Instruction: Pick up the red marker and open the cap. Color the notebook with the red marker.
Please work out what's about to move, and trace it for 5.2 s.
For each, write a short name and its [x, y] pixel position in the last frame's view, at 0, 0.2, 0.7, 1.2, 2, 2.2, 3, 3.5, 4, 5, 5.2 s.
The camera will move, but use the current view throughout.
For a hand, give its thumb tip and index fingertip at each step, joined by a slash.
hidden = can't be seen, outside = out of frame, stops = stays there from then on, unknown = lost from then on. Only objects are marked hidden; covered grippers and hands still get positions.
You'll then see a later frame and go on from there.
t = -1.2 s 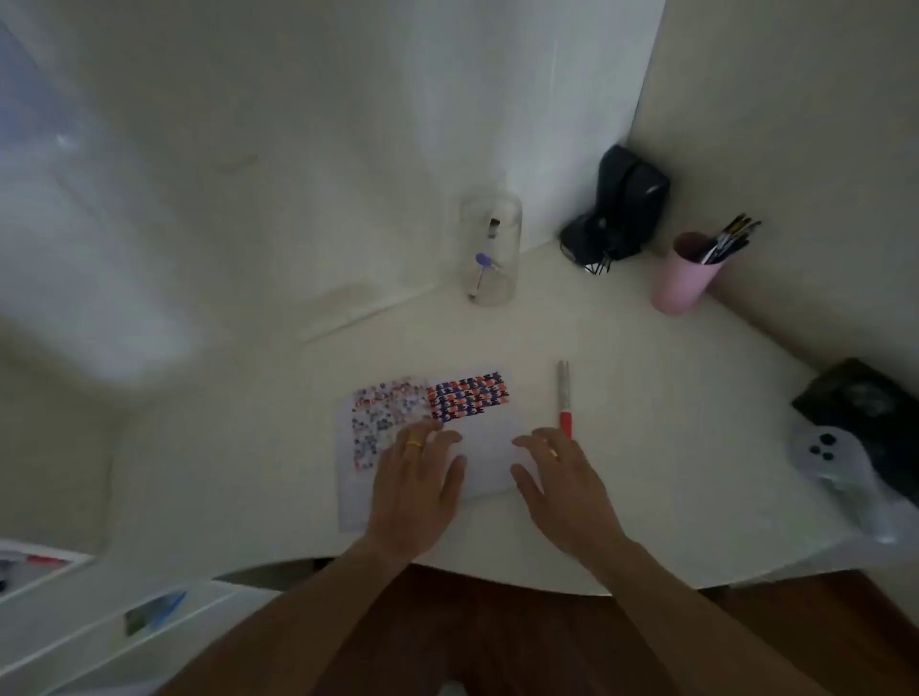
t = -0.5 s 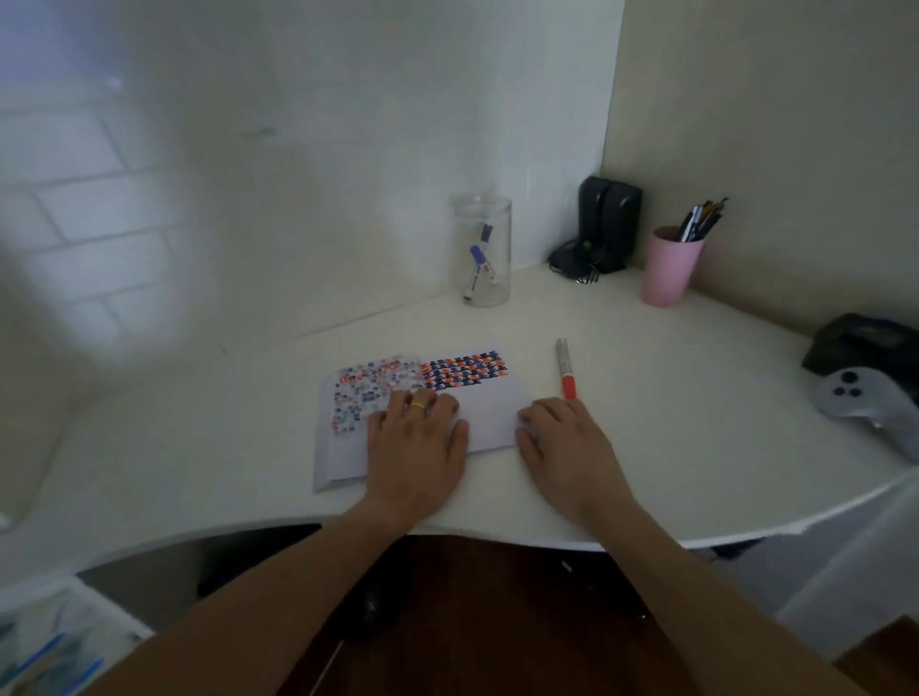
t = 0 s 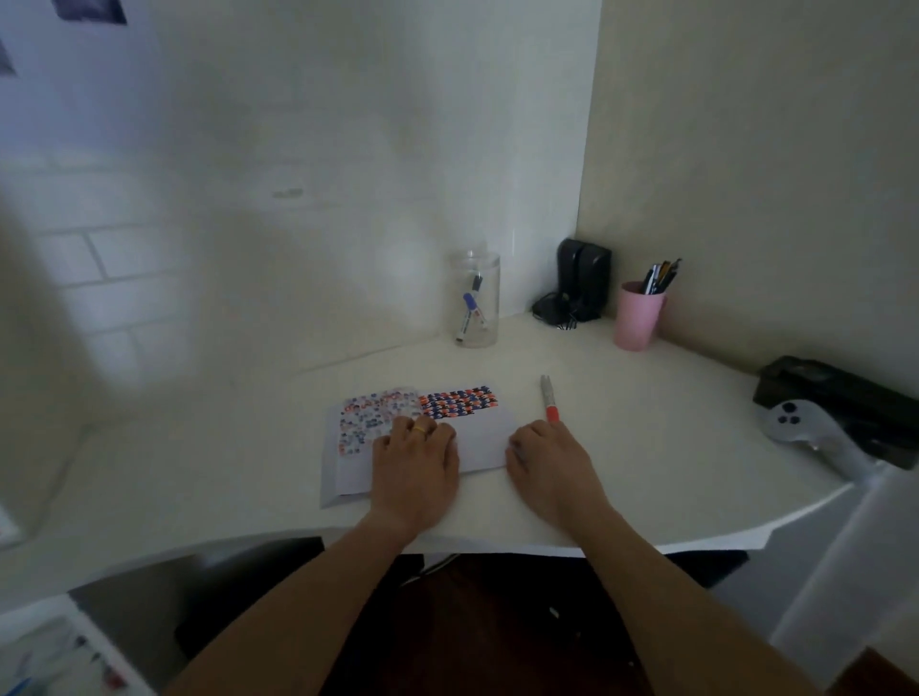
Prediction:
red marker with white barrel: [549, 397] [549, 397] [539, 389] [478, 357] [490, 364] [490, 359] [527, 350] [515, 380] stops
red marker cap: [553, 413] [553, 413] [512, 398] [471, 383] [449, 374] [455, 370] [446, 386] [442, 398] stops
left hand: [449, 447]/[444, 448] [449, 446]/[446, 444] [449, 439]/[445, 439] [446, 361]/[443, 373] [457, 375]/[458, 371] [453, 370]/[451, 384] [452, 384]/[458, 380] [449, 397]/[460, 390] stops
right hand: [514, 449]/[518, 455] [512, 444]/[515, 449] [546, 394]/[545, 379] [468, 356]/[463, 360] [469, 359]/[463, 370] [471, 354]/[466, 368] [509, 344]/[501, 352] [487, 390]/[485, 389] [483, 396]/[483, 396] stops

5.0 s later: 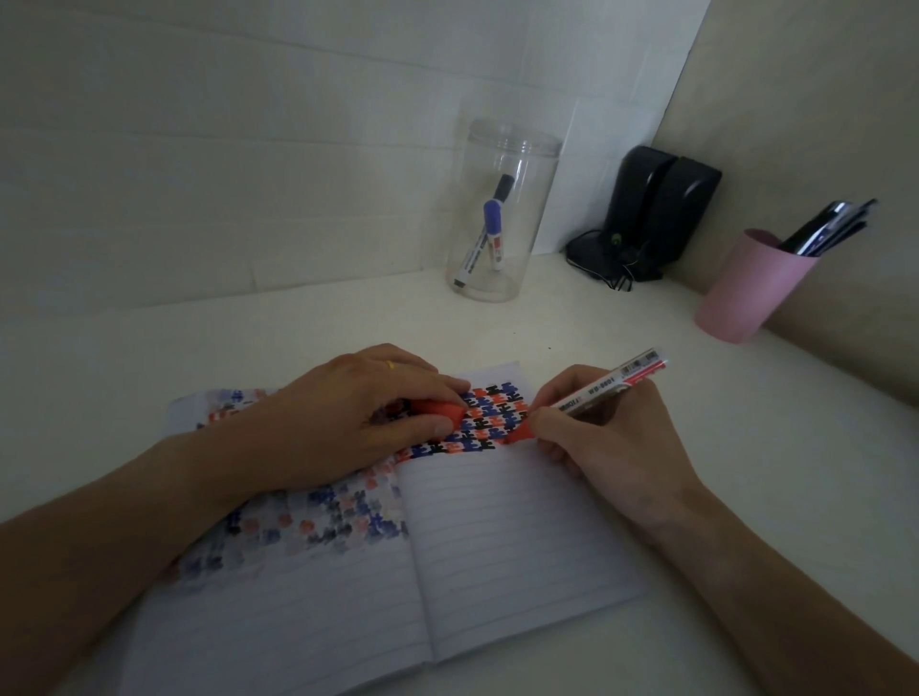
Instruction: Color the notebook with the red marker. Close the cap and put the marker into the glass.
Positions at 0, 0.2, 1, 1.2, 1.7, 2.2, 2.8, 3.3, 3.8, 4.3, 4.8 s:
red marker with white barrel: [587, 396] [584, 398] [591, 394] [604, 377] [571, 364] [555, 364] [530, 375] [529, 384] [527, 420] [549, 242] [522, 138]
red marker cap: [438, 413] [438, 413] [437, 413] [437, 413] [436, 393] [425, 361] [442, 372] [442, 379] [505, 339] [617, 186] [558, 73]
left hand: [452, 421]/[473, 401] [450, 421]/[474, 400] [451, 420]/[475, 398] [450, 420]/[474, 400] [453, 400]/[461, 381] [421, 370]/[441, 338] [440, 380]/[441, 351] [436, 377]/[446, 362] [420, 376]/[436, 365] [415, 389]/[435, 390] [413, 380]/[428, 389]
right hand: [530, 418]/[529, 418] [526, 419]/[527, 419] [528, 421]/[533, 424] [542, 392]/[540, 389] [560, 352]/[540, 339] [564, 362]/[549, 350] [540, 378]/[524, 366] [539, 391]/[521, 374] [527, 398]/[522, 335] [573, 230]/[621, 177] [561, 107]/[566, 60]

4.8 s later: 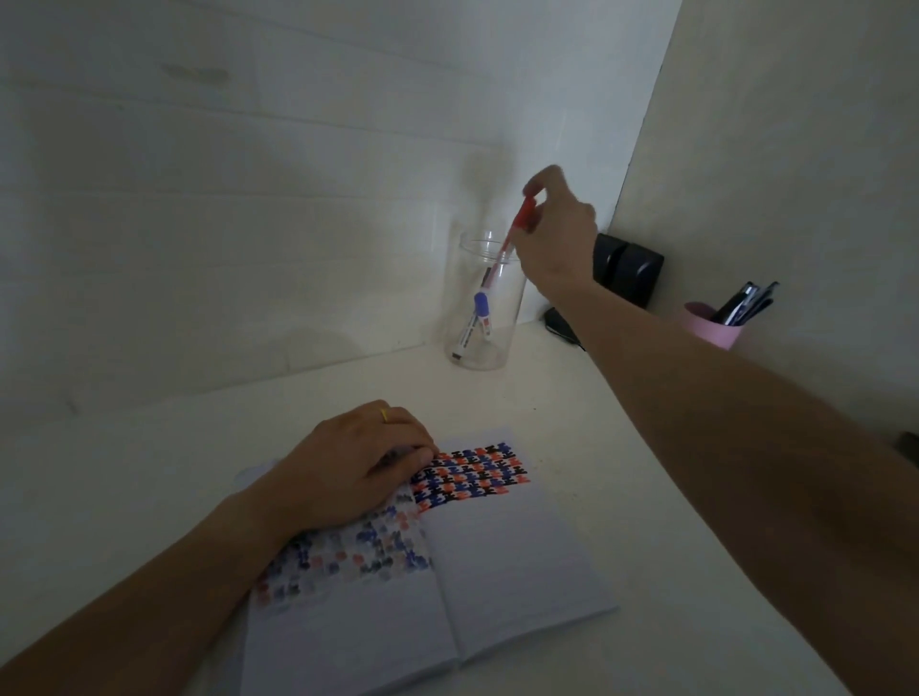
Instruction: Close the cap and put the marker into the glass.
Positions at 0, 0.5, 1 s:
red marker with white barrel: [501, 257] [489, 325] [489, 325]
red marker cap: [524, 212] [496, 291] [496, 291]
right hand: [529, 228]/[530, 199] [524, 225]/[511, 227] [509, 446]/[502, 432]

